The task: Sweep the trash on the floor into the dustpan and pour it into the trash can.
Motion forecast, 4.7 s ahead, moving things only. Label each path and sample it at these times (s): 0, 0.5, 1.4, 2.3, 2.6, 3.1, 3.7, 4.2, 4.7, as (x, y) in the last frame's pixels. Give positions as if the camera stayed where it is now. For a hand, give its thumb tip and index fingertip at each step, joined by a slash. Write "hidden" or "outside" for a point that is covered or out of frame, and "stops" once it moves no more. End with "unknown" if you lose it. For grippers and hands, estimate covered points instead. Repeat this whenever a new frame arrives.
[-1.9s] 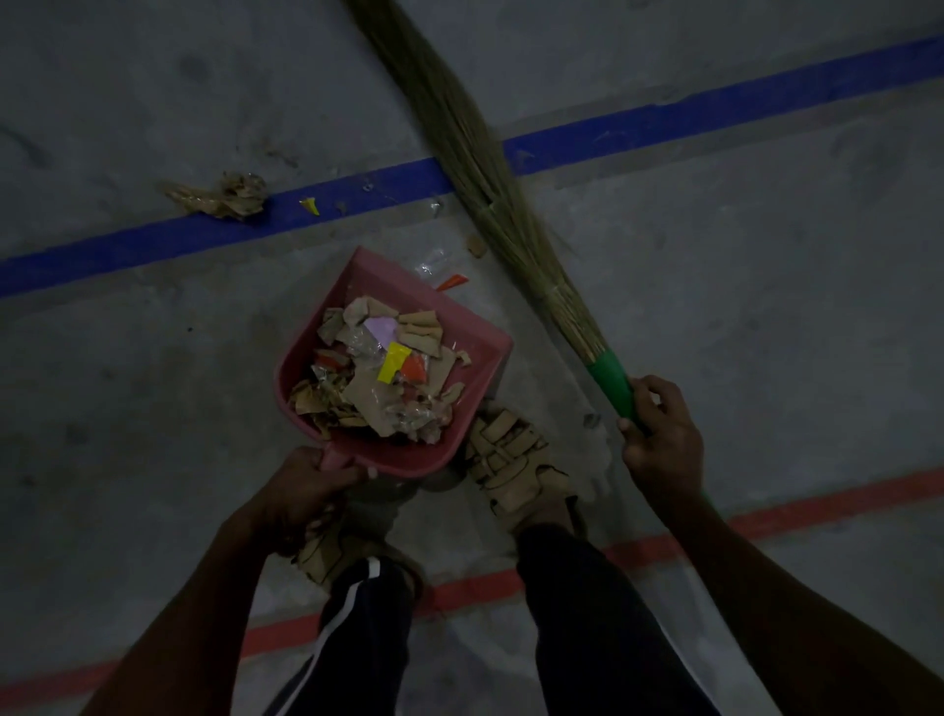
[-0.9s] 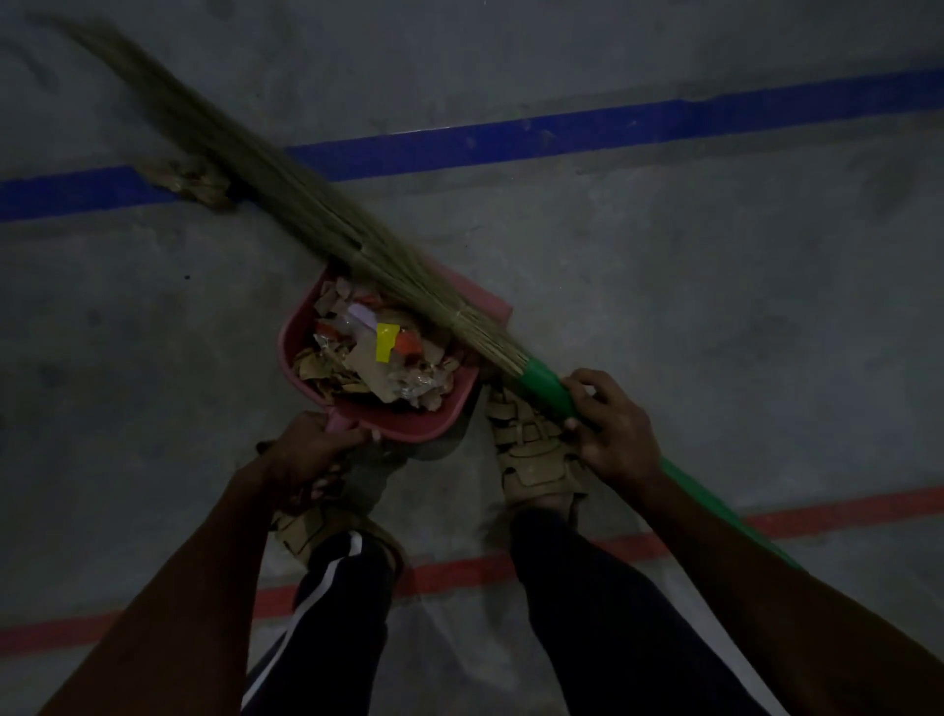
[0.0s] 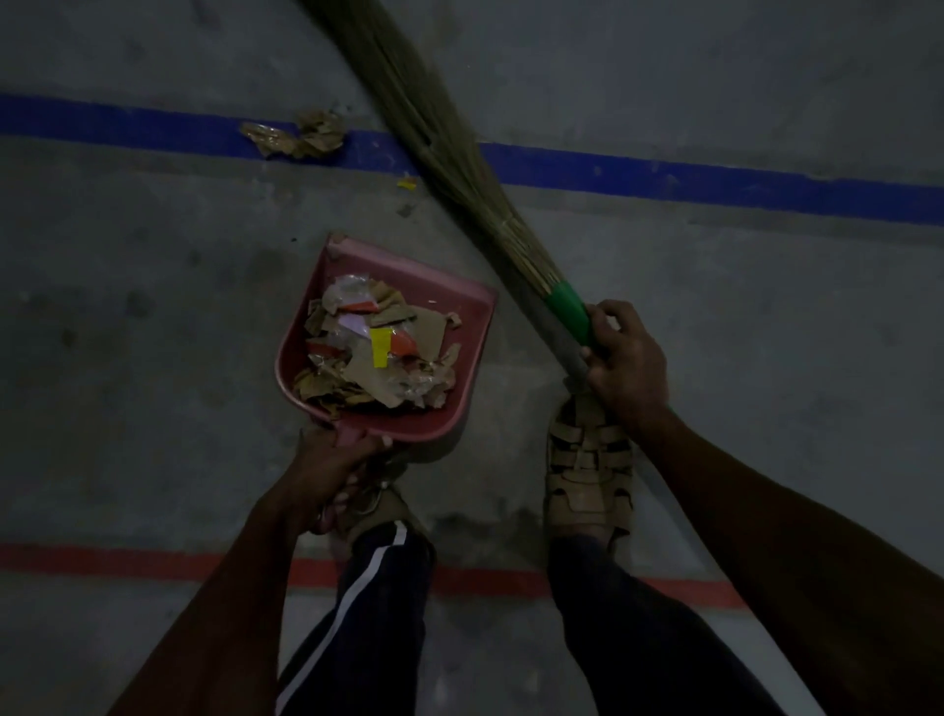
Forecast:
pink plastic dustpan: (386, 340) (347, 329) (195, 444) (215, 376) (263, 342) (296, 373) (294, 392) (265, 421) (261, 448)
grass broom with green handle: (510, 236) (439, 304) (247, 266) (277, 340) (367, 240) (409, 335) (451, 296) (406, 394) (405, 355)
pile of cardboard and wrapper scraps: (375, 351) (336, 342) (193, 456) (211, 411) (252, 357) (283, 391) (289, 407) (260, 451) (258, 462)
crumpled brown packing tape: (299, 137) (183, 293) (136, 314) (128, 401) (220, 272) (216, 344) (259, 350) (226, 413) (240, 404)
small yellow scrap: (407, 183) (407, 183) (407, 183) (407, 183) (397, 217) (382, 269) (365, 328) (354, 366) (344, 403)
clear wrapper with orange strip: (352, 295) (279, 344) (142, 434) (200, 338) (218, 309) hidden hidden hidden hidden
left hand: (390, 437)/(363, 466) (354, 416)/(319, 442) (255, 519)/(226, 571) (247, 460)/(222, 491) (285, 431)/(261, 463) (313, 456)/(289, 481) (321, 481)/(298, 509) (294, 499)/(265, 540) (289, 530)/(265, 566)
right hand: (585, 356)/(587, 315) (564, 374)/(545, 342) (386, 326)/(356, 290) (417, 344)/(390, 324) (490, 308)/(472, 275) (551, 382)/(520, 352) (572, 385)/(553, 344) (558, 440)/(522, 406) (533, 433)/(509, 393)

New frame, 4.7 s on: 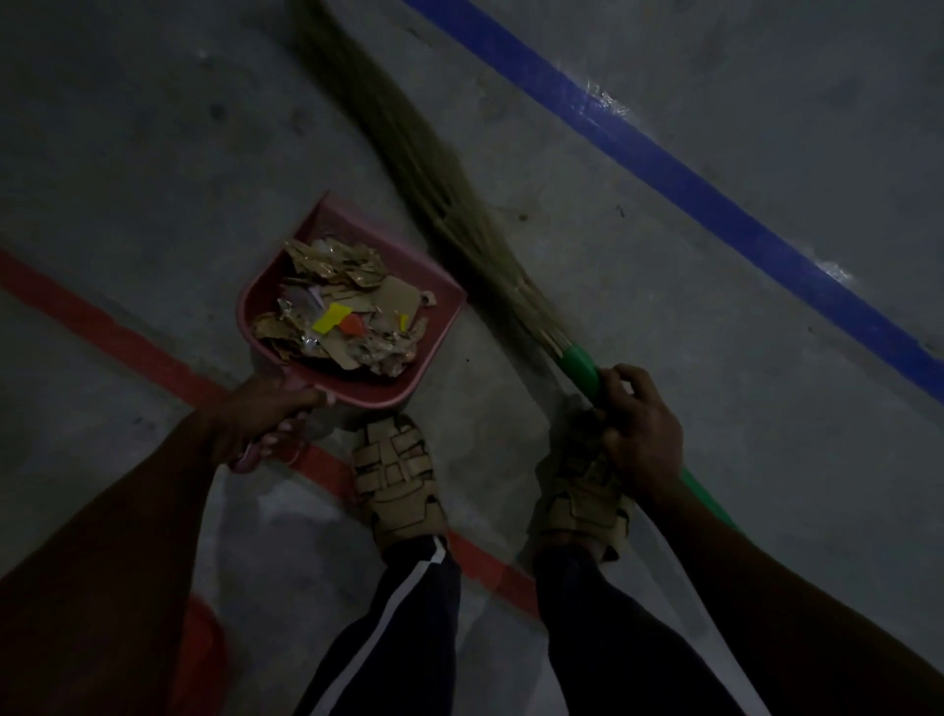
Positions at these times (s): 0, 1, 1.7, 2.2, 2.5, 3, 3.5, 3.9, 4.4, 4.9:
pink plastic dustpan: (351, 306) (341, 336) (458, 300) (484, 289) (488, 277) (459, 310) (478, 264) hidden hidden hidden
grass broom with green handle: (522, 298) (473, 362) (608, 325) (634, 312) (655, 272) (611, 298) (694, 209) hidden hidden hidden
pile of cardboard and wrapper scraps: (341, 316) (320, 359) (449, 310) (479, 294) (482, 283) (452, 315) (463, 274) hidden hidden hidden
crumpled brown packing tape: (336, 261) (302, 309) (509, 202) (416, 221) (420, 209) (395, 246) (362, 185) hidden hidden hidden
small yellow scrap: (403, 322) hidden (500, 331) (524, 318) (528, 308) (502, 339) (537, 294) (513, 57) hidden hidden
clear wrapper with orange strip: hidden hidden (447, 250) (477, 233) (481, 219) (447, 250) (441, 177) hidden hidden hidden
left hand: (331, 394)/(295, 413) (326, 429)/(283, 448) (417, 393)/(390, 400) (435, 376)/(413, 389) (442, 365)/(416, 374) (414, 400)/(385, 410) (436, 416)/(401, 438) unknown
right hand: (604, 427)/(596, 382) (597, 464)/(577, 420) (681, 455)/(679, 416) (709, 448)/(705, 414) (708, 407)/(712, 371) (675, 436)/(674, 395) (772, 408)/(782, 351) unknown

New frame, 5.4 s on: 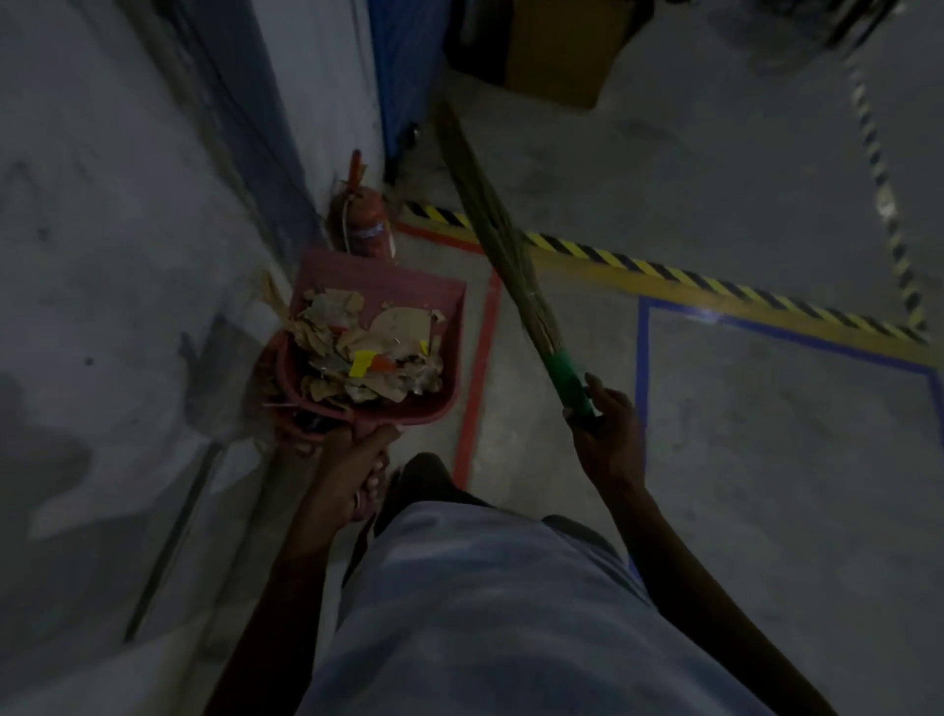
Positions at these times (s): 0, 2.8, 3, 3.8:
pink plastic dustpan: (372, 343) hidden (323, 415) (365, 394)
grass broom with green handle: (537, 317) hidden (515, 297) (586, 354)
pile of cardboard and wrapper scraps: (364, 354) (325, 363) stops

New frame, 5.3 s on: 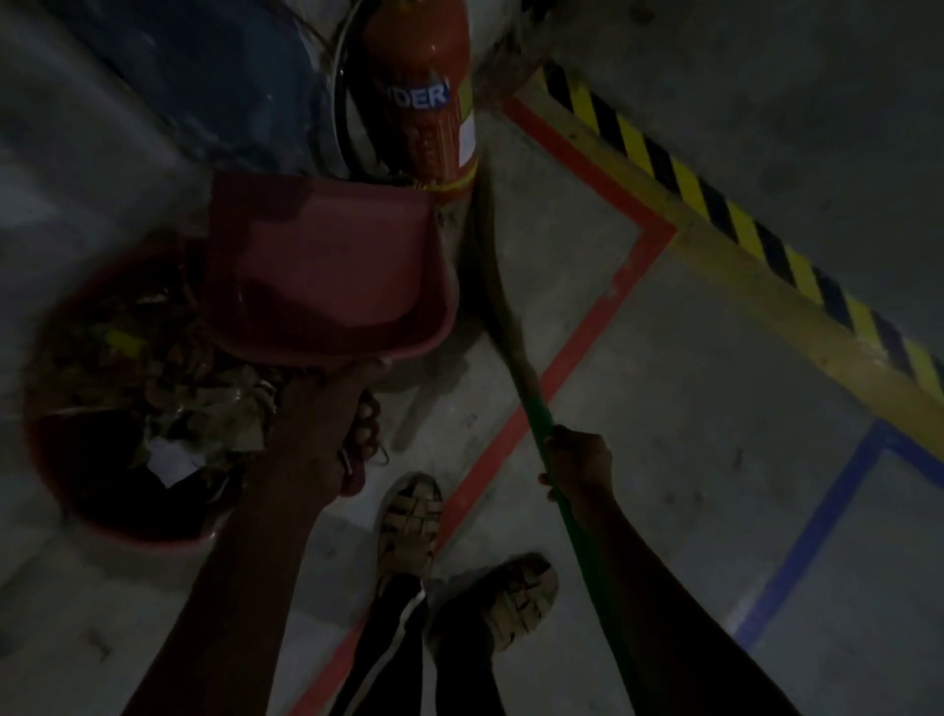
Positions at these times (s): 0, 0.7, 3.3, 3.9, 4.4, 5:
pink plastic dustpan: (327, 270) (343, 273) (348, 279) (409, 373) (398, 567) (385, 687)
grass broom with green handle: (527, 381) (490, 361) (549, 386) (575, 414) (539, 479) (520, 565)
left hand: (381, 359)/(361, 390) (384, 367)/(368, 393) (392, 373)/(388, 391) (449, 479)/(433, 516) (448, 675)/outside outside
right hand: (555, 442)/(550, 440) (513, 399)/(510, 403) (580, 458)/(573, 496) (604, 463)/(598, 493) (578, 545)/(574, 543) (553, 620)/(546, 627)

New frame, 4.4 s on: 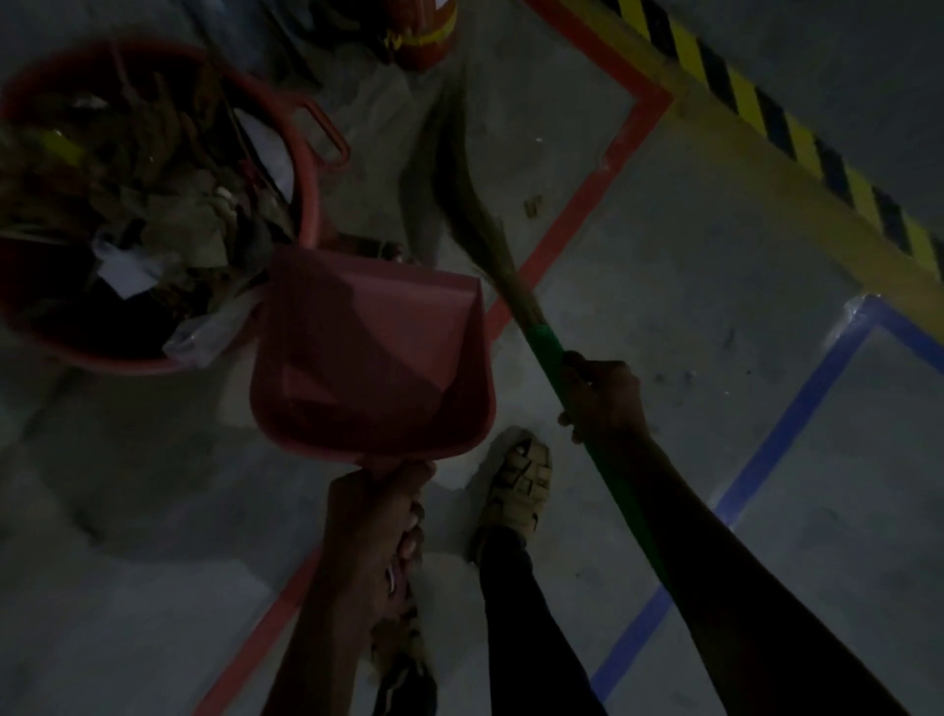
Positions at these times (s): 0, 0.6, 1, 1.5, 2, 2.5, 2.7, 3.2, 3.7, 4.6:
pink plastic dustpan: (373, 357) (362, 461) (445, 400) (497, 325) (507, 305) (496, 288) (488, 296) (469, 296) (465, 297) (519, 253)
grass broom with green handle: (524, 303) (506, 399) (610, 350) (632, 246) (613, 296) (568, 342) (583, 345) (558, 309) (527, 337) (647, 275)
small crumpled shiny wrapper: hidden hidden (549, 288) (567, 263) (559, 267) (522, 305) (515, 308) (495, 314) (485, 321) (557, 280)
small brown cardboard scrap: (534, 207) (534, 207) (534, 207) (534, 207) (534, 207) (501, 231) (499, 229) (499, 229) (450, 258) (476, 204)
left hand: (430, 465)/(404, 498) (408, 584)/(360, 622) (464, 510)/(435, 538) (504, 407)/(489, 413) (509, 373)/(500, 374) (475, 347)/(466, 349) (466, 357)/(457, 358) (430, 351)/(419, 349) (425, 342)/(416, 344) (485, 357)/(461, 372)
right hand: (565, 363)/(560, 369) (539, 447)/(532, 459) (649, 439)/(657, 418) (655, 321)/(671, 296) (638, 371)/(646, 351) (605, 424)/(607, 423) (614, 422)/(617, 429) (581, 380)/(589, 385) (569, 408)/(570, 412) (657, 390)/(657, 408)

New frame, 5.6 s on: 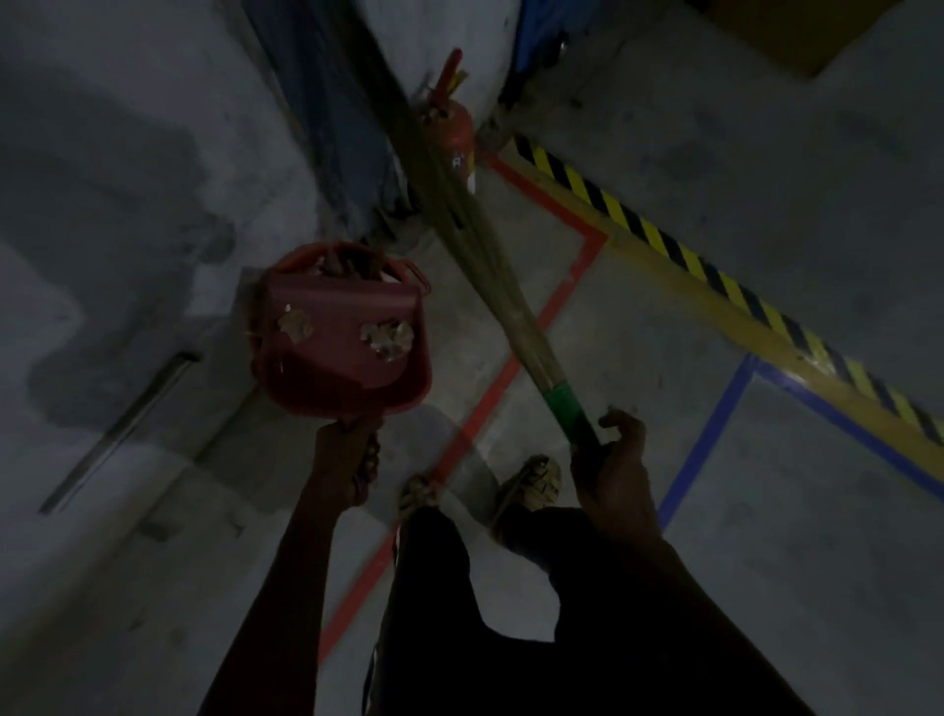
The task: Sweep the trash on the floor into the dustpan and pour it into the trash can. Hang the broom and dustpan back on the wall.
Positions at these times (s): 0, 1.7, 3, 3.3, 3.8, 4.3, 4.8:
pink plastic dustpan: (342, 340) (211, 291) outside outside outside outside outside
grass broom with green handle: (527, 340) (526, 275) (777, 260) (735, 133) outside outside outside
left hand: (382, 423)/(373, 437) (304, 366)/(288, 413) (790, 282)/(717, 348) outside/(675, 168) outside outside outside
right hand: (580, 444)/(610, 405) (587, 416)/(602, 362) (750, 204)/(713, 220) (747, 131)/(712, 119) outside outside outside

